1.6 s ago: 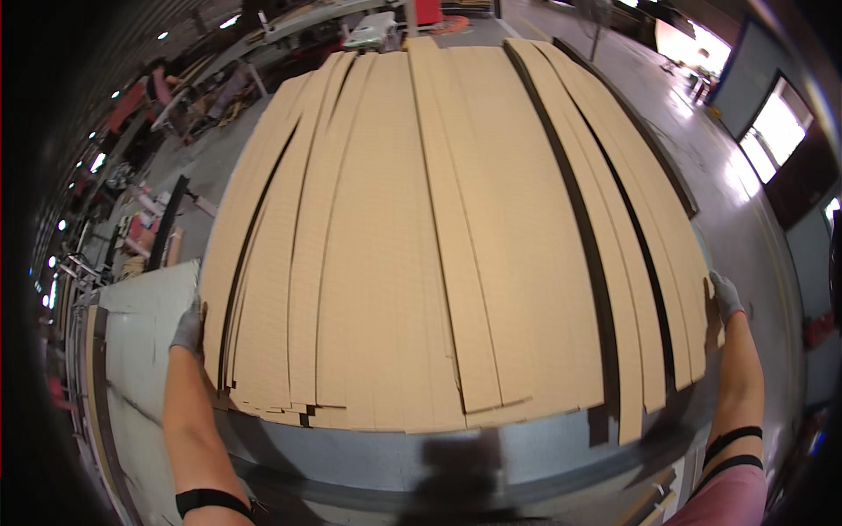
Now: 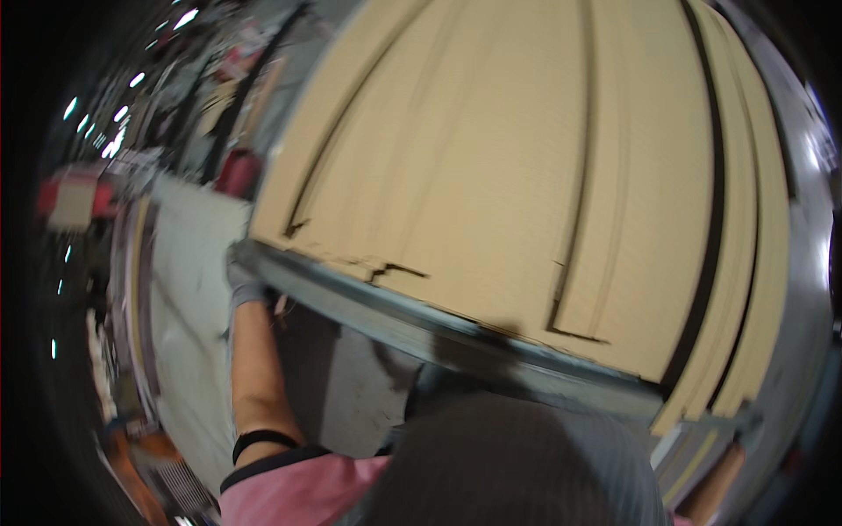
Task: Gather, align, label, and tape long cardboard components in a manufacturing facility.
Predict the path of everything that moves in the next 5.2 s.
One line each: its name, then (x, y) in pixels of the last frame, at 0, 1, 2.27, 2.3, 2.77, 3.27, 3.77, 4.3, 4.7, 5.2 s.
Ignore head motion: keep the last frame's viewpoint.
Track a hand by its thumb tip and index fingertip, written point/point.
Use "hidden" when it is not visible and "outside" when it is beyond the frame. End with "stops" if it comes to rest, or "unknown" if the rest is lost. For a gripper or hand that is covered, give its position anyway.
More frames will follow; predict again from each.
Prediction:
large batch of cardboard strips: (513, 171) (543, 165) (523, 246) (522, 246) (506, 295) (558, 291) (556, 314) (560, 331) (570, 379) (481, 429)
gray metal bar: (454, 348) (488, 323) (441, 402) (443, 403) (427, 436) (480, 480) (492, 506) (492, 506) (492, 506) (494, 478)
left hand: (245, 243)/(252, 233) (243, 233)/(254, 220) (223, 361)/(230, 347) (225, 361)/(232, 346) (230, 402)/(238, 388) (228, 399)/(230, 386) (231, 316)/(241, 306) (254, 328)/(263, 317) (242, 319)/(255, 306) (219, 373)/(228, 364)
right hand: (762, 416)/(750, 409) (770, 399)/(769, 387) (726, 476)/(728, 460) (727, 479)/(727, 464) (703, 512)/(708, 495) (696, 511)/(696, 509) (714, 475)/(713, 471) (709, 476)/(711, 473) (702, 490)/(715, 481) outside/(686, 525)

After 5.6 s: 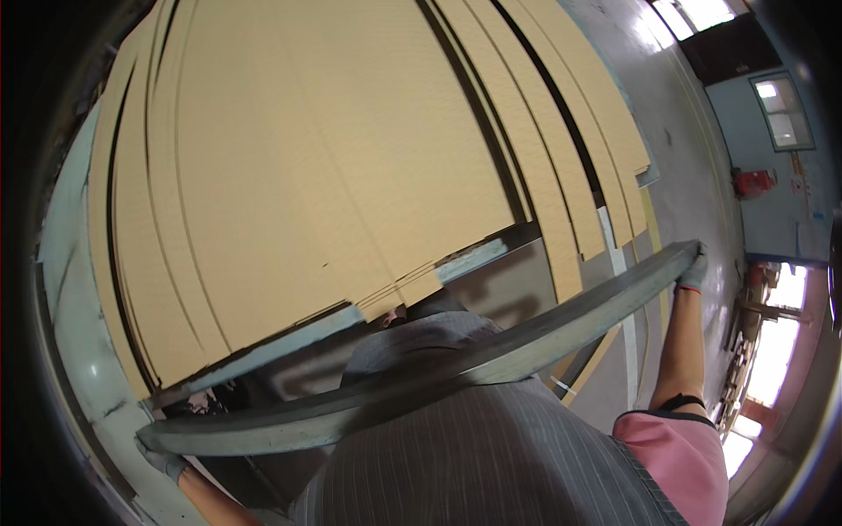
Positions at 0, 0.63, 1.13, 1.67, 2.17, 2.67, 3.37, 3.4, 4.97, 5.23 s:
large batch of cardboard strips: (342, 131) (342, 131) (342, 131) (342, 131) (316, 130) (356, 153) (363, 137) (357, 145) (347, 185) (337, 184)
gray metal bar: (441, 379) (395, 332) (351, 295) (364, 318) (358, 320) (419, 309) (447, 291) (441, 307) (429, 397) (429, 397)
left hand: (134, 435)/(138, 420) (144, 423)/(146, 409) (148, 407)/(148, 393) (155, 413)/(154, 396) (149, 401)/(147, 386) (154, 405)/(153, 398) (152, 427)/(153, 418) (155, 434)/(155, 425) (121, 278)/(138, 288) (123, 294)/(136, 302)
right hand: (698, 238)/(688, 235) (673, 171)/(665, 167) (669, 154)/(664, 148) (676, 180)/(667, 172) (692, 186)/(684, 178) (685, 170)/(677, 166) (669, 176)/(667, 178) (665, 178)/(662, 180) (642, 90)/(629, 97) (639, 95)/(627, 101)

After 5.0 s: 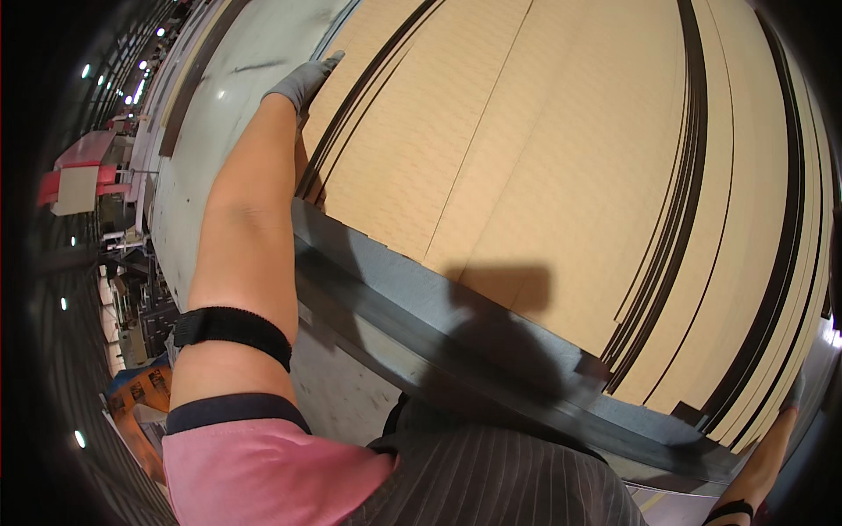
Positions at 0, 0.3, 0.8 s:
large batch of cardboard strips: (579, 184) (574, 175) (561, 134)
left hand: (340, 54)/(345, 75) (328, 66)/(331, 82) (247, 132)/(251, 140)
right hand: (800, 358)/(790, 352) (796, 359)/(786, 352) (786, 380)/(787, 377)

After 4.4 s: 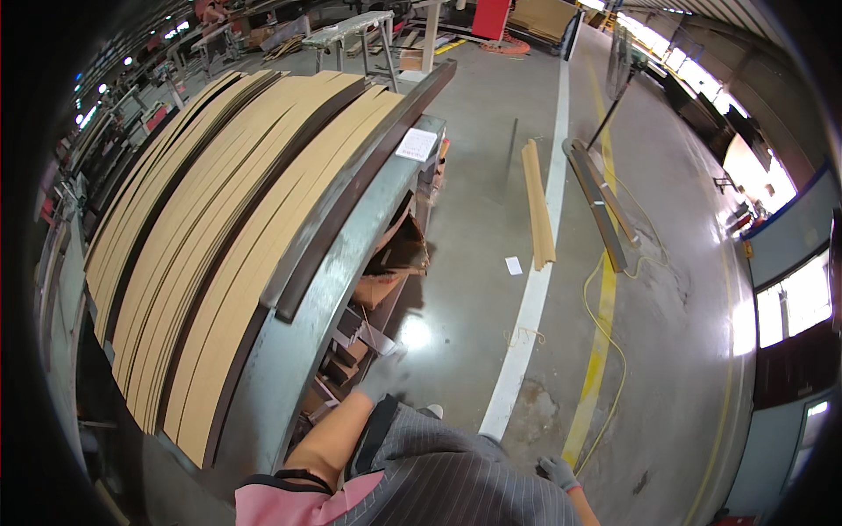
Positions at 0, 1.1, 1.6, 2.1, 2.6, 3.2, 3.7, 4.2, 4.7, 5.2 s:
stack of paper labels: (417, 143) (435, 133) (411, 138) (437, 78) (332, 98) (319, 101) (263, 85) (327, 47) (350, 68) (356, 62)
loose bunch of cardboard strips: hidden hidden hidden hidden (288, 114) (295, 107) (267, 96) stops
left hand: (409, 372)/(403, 356) (421, 127)/(427, 130) (419, 131)/(402, 146) (442, 73)/(437, 83) (346, 92)/(334, 97) (328, 93)/(318, 104) (278, 78)/(265, 85) (326, 47)/(318, 44) (354, 57)/(342, 62) (331, 89)/(318, 96)
right hand: (541, 459)/(537, 466) (459, 73)/(452, 73) (440, 75)/(438, 81) outside/(460, 3) (298, 89)/(284, 106) (297, 80)/(283, 102) (240, 88)/(230, 106) (294, 55)/(290, 65) (342, 65)/(338, 75) (349, 59)/(345, 67)

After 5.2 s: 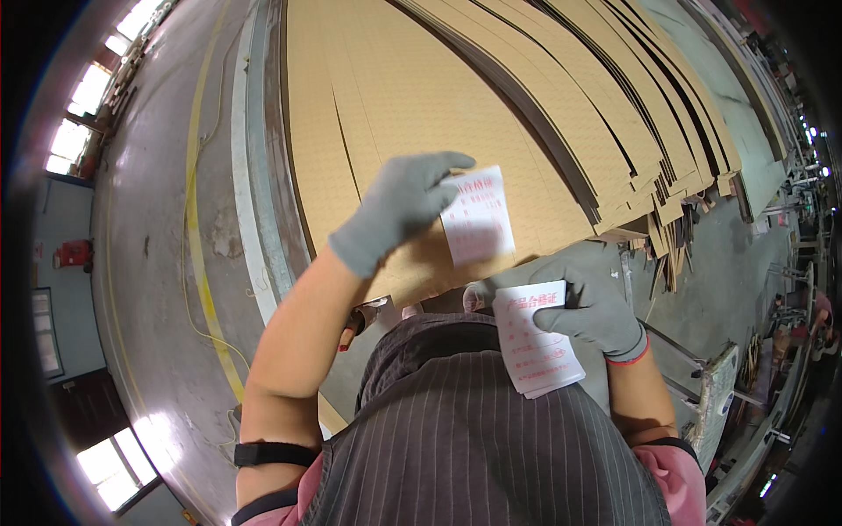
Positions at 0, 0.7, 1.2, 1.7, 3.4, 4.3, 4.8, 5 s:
stack of paper labels: (537, 338) (561, 326) (521, 331) (487, 340) (413, 275) (273, 177) stops
white label with red print: (476, 214) (522, 183) stops
white label with red print: hidden (466, 216) (466, 197) stops
foil-topped metal stool: (713, 401) (713, 401) (713, 401) (713, 401) (713, 401) (713, 401) (730, 428) (710, 442)
left hand: (458, 200)/(463, 170) (494, 165)/(500, 137) (383, 204)/(394, 172) (405, 286)/(408, 247) (384, 279)/(394, 259) (289, 288)/(299, 281) (501, 364)/(508, 356) (615, 381)/(614, 365)
right hand: (532, 310)/(524, 289) (565, 287)/(563, 294) (508, 304)/(503, 300) (466, 330)/(457, 307) (413, 259)/(411, 236) (669, 439)/(669, 428) (671, 445)/(684, 452) (667, 465)/(665, 457)

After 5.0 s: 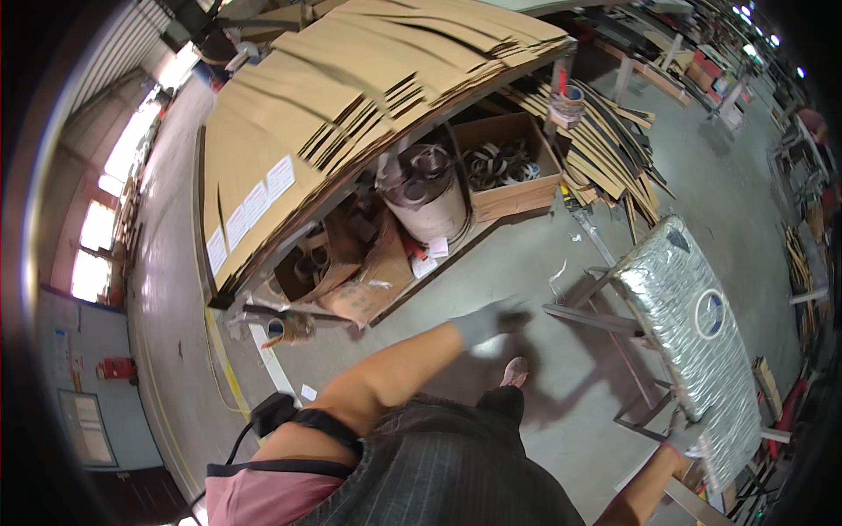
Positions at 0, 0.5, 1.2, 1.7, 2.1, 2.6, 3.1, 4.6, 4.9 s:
foil-topped metal stool: (695, 342) (303, 414) (323, 400) (287, 391) (217, 330) stops
roll of clear tape: (710, 313) (710, 313) (710, 313) (710, 313) (710, 313) hidden hidden (241, 356) (230, 328)
narrow stack of cardboard strips: hidden (205, 204) (205, 204) (205, 204) (205, 204) (205, 204) (205, 209) (236, 246) (236, 246)
left hand: (528, 319)/(533, 304) (362, 321)/(380, 315) (278, 330)/(283, 322) (238, 283)/(223, 255) (228, 291)/(233, 282) (227, 269)/(235, 266) (215, 279)/(217, 270) (229, 360)/(232, 333) (227, 344)/(226, 342)
right hand: (710, 418)/(706, 409) (479, 501)/(479, 478) (372, 409)/(397, 395) (390, 408)/(407, 401) (313, 368)/(331, 349) (244, 287)/(248, 288) (250, 264)/(253, 263) (240, 383)/(239, 371) (223, 350)/(222, 341)

